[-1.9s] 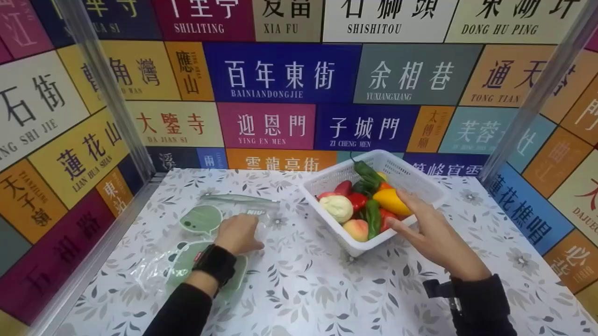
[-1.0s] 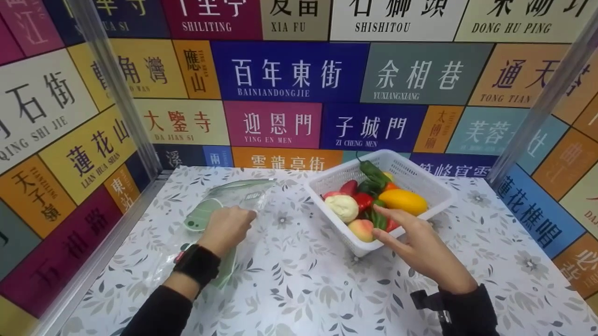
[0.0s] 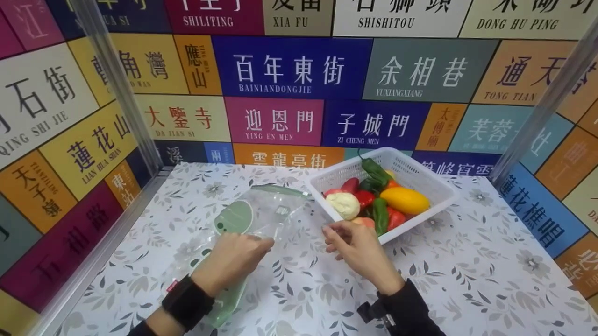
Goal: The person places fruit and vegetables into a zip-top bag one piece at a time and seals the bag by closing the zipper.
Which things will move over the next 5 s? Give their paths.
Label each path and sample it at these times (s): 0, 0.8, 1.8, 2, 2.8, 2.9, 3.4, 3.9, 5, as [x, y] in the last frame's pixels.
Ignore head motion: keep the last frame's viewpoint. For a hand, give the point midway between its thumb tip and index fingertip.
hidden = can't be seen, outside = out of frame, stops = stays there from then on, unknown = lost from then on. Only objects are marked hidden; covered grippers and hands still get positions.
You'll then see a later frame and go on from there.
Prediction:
clear zip-top bag with green cartoon print: [241, 238] [248, 258] [246, 239] [246, 224] [254, 207] [254, 206] [252, 208] [247, 204] [262, 197]
left hand: [274, 246] [284, 272] [255, 273] [252, 258] [253, 227] [264, 217] [313, 195] [298, 189] [277, 197]
right hand: [328, 226] [319, 225] [319, 214] [316, 214] [312, 219] [312, 219] [308, 225] [302, 225] [318, 230]

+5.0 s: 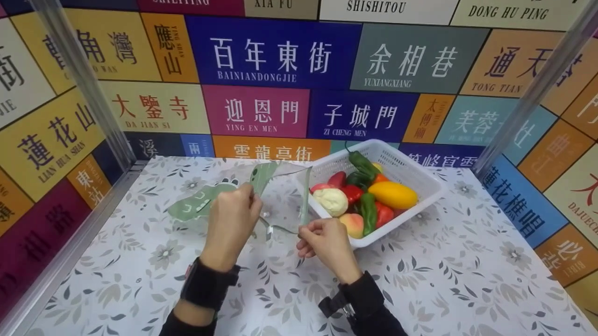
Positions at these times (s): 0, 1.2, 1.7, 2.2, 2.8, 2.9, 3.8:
clear zip-top bag with green cartoon print: [245, 196] [238, 189] [234, 186] [231, 186] [233, 185] [233, 185] [238, 190]
yellow mango: [392, 195] [390, 194] [390, 193] [389, 188] [362, 173] [346, 175] [281, 192]
left hand: [262, 196] [263, 179] [258, 175] [254, 174] [260, 171] stops
right hand: [305, 229] [402, 182] [404, 193] [400, 185] [376, 171] [359, 172] [288, 187]

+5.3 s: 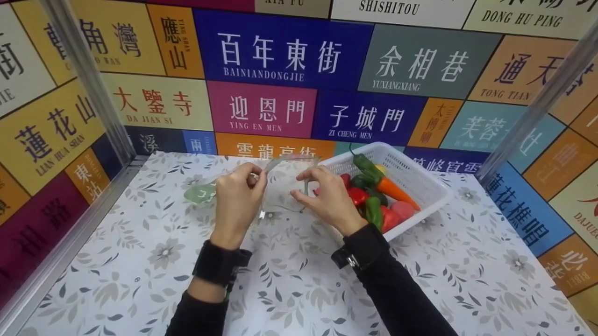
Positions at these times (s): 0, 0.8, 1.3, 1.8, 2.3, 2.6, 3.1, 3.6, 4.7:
small pale cabbage: hidden [334, 204] [335, 204] [333, 203] [340, 190] [341, 183] [306, 190] [289, 184] [269, 204]
right hand: [301, 182] [341, 184] [343, 194] [342, 200] [349, 187] [348, 181] [313, 186] [298, 180] [320, 219]

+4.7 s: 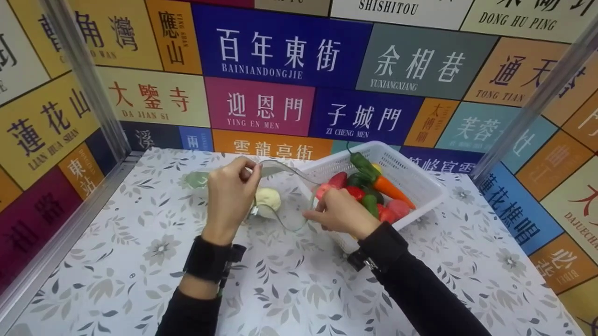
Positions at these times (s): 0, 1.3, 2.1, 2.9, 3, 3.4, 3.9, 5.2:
clear zip-top bag with green cartoon print: [259, 191] [251, 165] [257, 192] stops
green pepper: [370, 204] [370, 204] [370, 204] [369, 214] [370, 214] [374, 206] [378, 191] [302, 189]
left hand: [265, 163] [231, 79] [294, 157] [292, 167] stops
right hand: [317, 216] [310, 131] [331, 169] [369, 197] [370, 196] [376, 191] [396, 183] [317, 185]

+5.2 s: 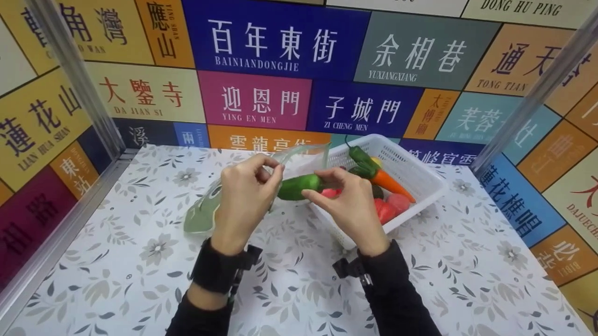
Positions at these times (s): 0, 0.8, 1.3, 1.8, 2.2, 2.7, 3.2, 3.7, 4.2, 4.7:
green pepper: [298, 187] [276, 201] [269, 200] stops
red apple: [329, 194] [329, 194] [329, 194] [329, 194] [322, 189] [318, 188] [323, 189] [345, 171] [352, 167] [303, 184]
right hand: [315, 181] [286, 185] [317, 181] [347, 170] [324, 184] [324, 188] [325, 185] [347, 164] [360, 161] [316, 179]

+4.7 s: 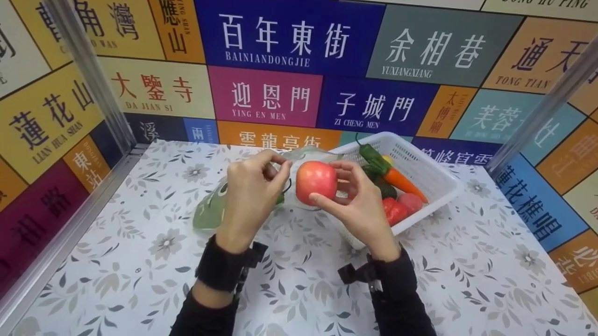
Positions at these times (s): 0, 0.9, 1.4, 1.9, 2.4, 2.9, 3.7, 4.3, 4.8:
clear zip-top bag with green cartoon print: [262, 189] [263, 198] [270, 197] [275, 198] [280, 200] stops
red apple: [316, 183] [266, 230] stops
yellow-pink peach: [365, 224] [365, 224] [365, 224] [365, 224] [365, 224] [361, 223] [362, 213] [379, 198] [365, 197]
right hand: [326, 177] [312, 194] [326, 216] [327, 197] [369, 175] [367, 215] [367, 206] [387, 192] [373, 191]

